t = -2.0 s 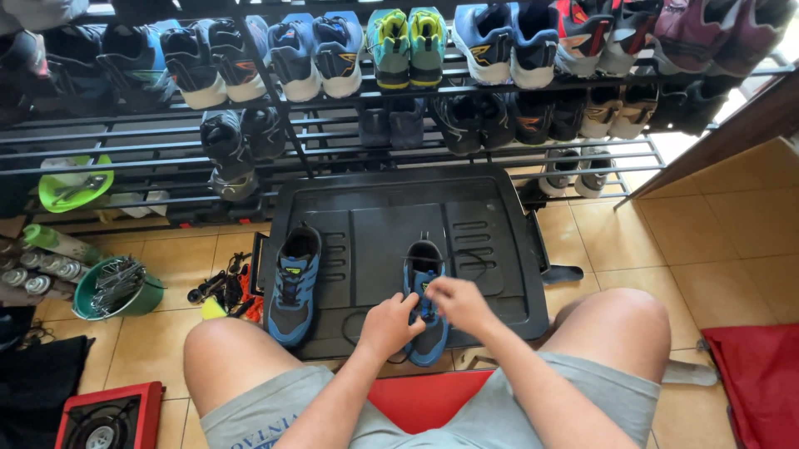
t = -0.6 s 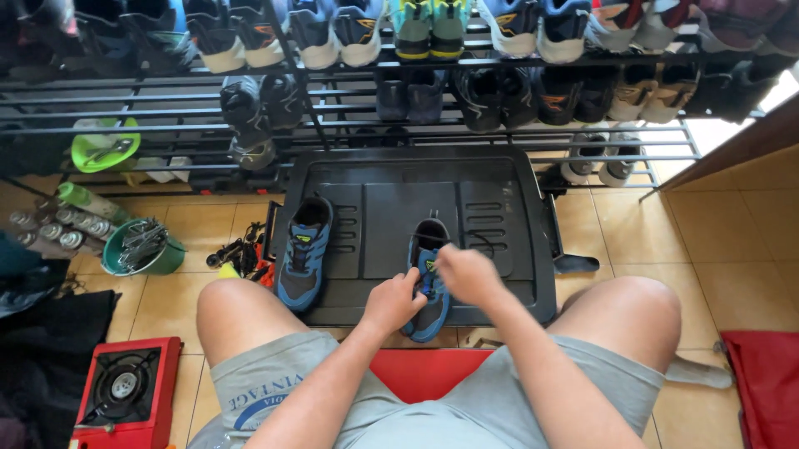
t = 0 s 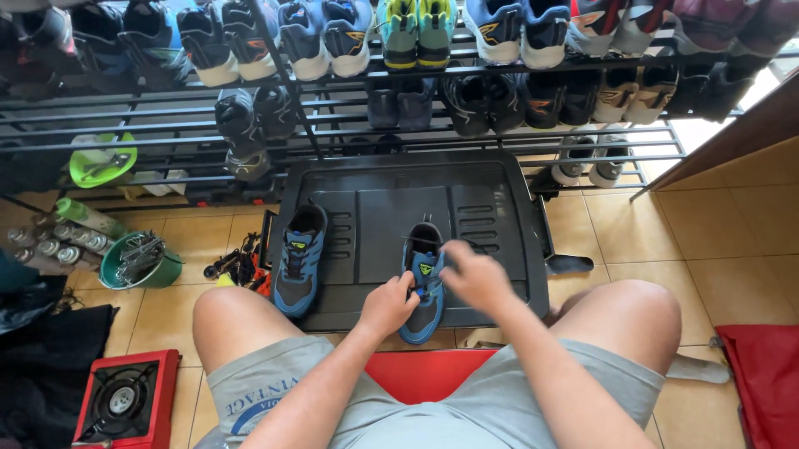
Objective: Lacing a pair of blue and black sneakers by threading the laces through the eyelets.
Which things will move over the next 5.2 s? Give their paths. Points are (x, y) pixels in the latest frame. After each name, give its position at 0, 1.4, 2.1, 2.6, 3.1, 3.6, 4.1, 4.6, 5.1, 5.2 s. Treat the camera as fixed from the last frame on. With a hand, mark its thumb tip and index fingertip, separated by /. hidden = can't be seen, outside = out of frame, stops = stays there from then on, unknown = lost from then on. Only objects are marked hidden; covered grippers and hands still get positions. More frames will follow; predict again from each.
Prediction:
black shoelace: (426, 279) (435, 280) (431, 284) (421, 289) (425, 283) (443, 278) (444, 271) (446, 273) (433, 281) (433, 284)
left hand: (413, 296)/(411, 290) (416, 276)/(421, 274) (433, 276)/(425, 275) (277, 227)/(284, 246) (415, 277)/(418, 265) (447, 282)/(449, 276) (447, 271)/(444, 261) (447, 274)/(445, 271) (429, 271)/(428, 268) (418, 269)/(417, 258)
right hand: (447, 272)/(444, 250) (472, 269)/(479, 274) (448, 296)/(451, 283) (453, 290)/(454, 285) (436, 295)/(428, 265) (442, 298)/(436, 261) (449, 281)/(447, 255) (448, 282)/(443, 259) (446, 274)/(445, 277) (448, 275)/(447, 278)

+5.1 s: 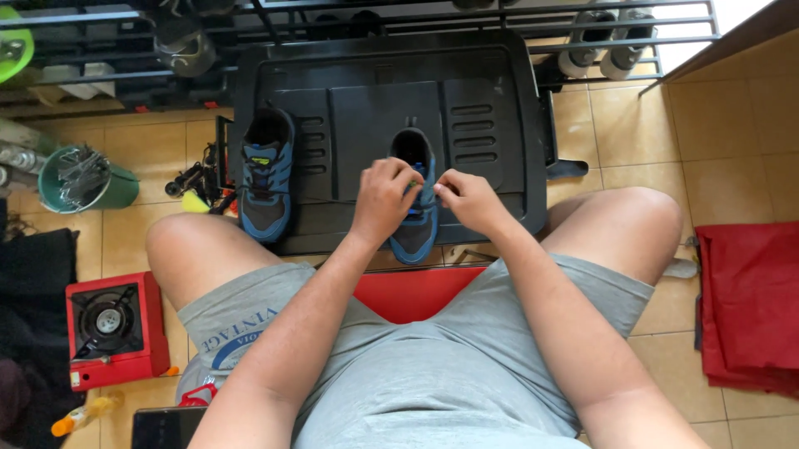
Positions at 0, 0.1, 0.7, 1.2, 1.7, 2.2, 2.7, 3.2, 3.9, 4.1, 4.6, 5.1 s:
black shoelace: (423, 197) (423, 200) (423, 204) (421, 204) (419, 202) (422, 203) (422, 203) (423, 202) (415, 199) (414, 200) (403, 188) (402, 194)
left hand: (418, 186)/(417, 182) (406, 183)/(405, 171) (415, 205)/(415, 197) (416, 196)/(418, 194) (419, 199)/(418, 196) (420, 197)/(420, 196) (418, 199)/(417, 196) (419, 202)/(418, 196) (413, 200)/(411, 197) (412, 197)/(409, 194) (328, 134)/(337, 138) (287, 143)/(293, 137)
right hand: (438, 188)/(437, 192) (440, 190)/(438, 193) (432, 207)/(433, 202) (428, 199)/(435, 207) (430, 207)/(433, 205) (434, 199)/(439, 202) (427, 203)/(433, 200) (431, 201)/(432, 196) (420, 202)/(418, 178) (417, 202)/(421, 193) (422, 201)/(432, 198) (419, 201)/(430, 197)

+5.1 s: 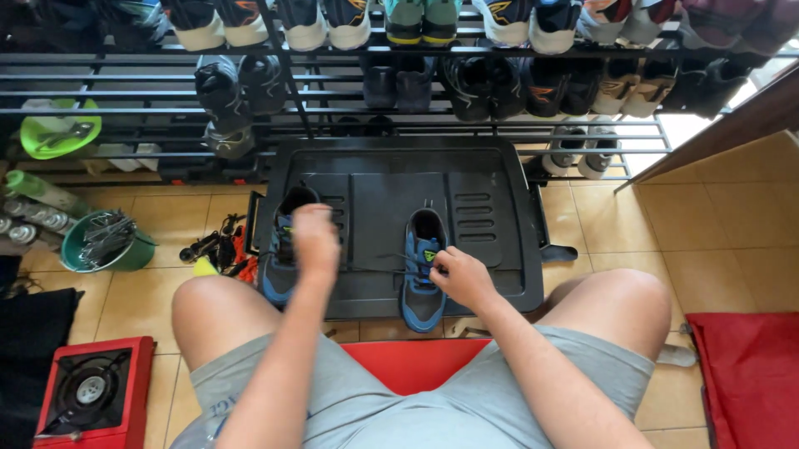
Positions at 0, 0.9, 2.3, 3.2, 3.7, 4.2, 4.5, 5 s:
black shoelace: (415, 264) (423, 272) (426, 257) (421, 268) (420, 268) (415, 266) (420, 280) (419, 262)
left hand: (319, 216)/(324, 211) (406, 243)/(417, 241) (399, 236)/(404, 238) (426, 273)/(416, 280) (350, 218)/(355, 238) (242, 190)/(253, 194) (289, 208)/(296, 207) (419, 257)/(426, 264)
right hand: (429, 272)/(439, 268) (430, 272)/(439, 268) (477, 247)/(471, 244) (426, 280)/(414, 262) (434, 253)/(433, 260) (454, 260)/(452, 264) (427, 292)/(431, 297) (412, 275)/(425, 281)

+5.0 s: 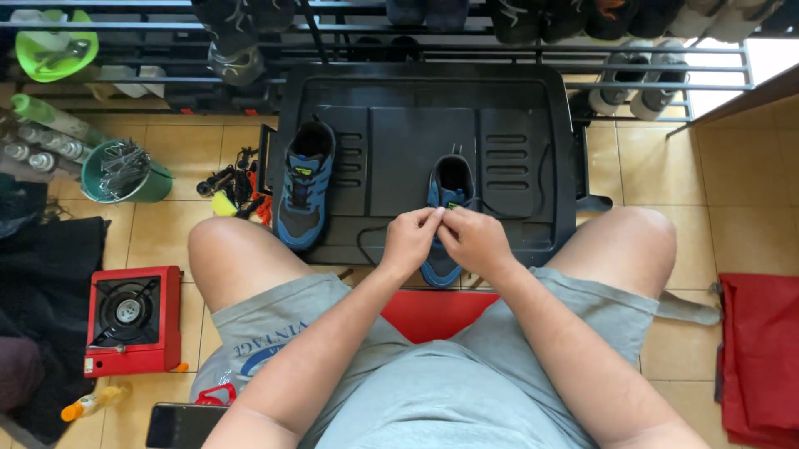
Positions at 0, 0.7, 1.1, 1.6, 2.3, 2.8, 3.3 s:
black shoelace: (442, 212) (440, 230) (427, 220) (432, 226) (431, 225) (440, 220) (438, 215)
left hand: (443, 207)/(449, 214) (282, 174)/(286, 162) (405, 203)/(412, 204) (420, 224)/(424, 223) (420, 221)/(423, 220) (434, 213)/(435, 215) (428, 210)/(427, 214)
right hand: (434, 225)/(448, 232) (426, 263)/(439, 259) (409, 244)/(419, 203) (434, 227)/(434, 222) (435, 223)/(436, 220) (446, 218)/(446, 211) (446, 214)/(444, 209)

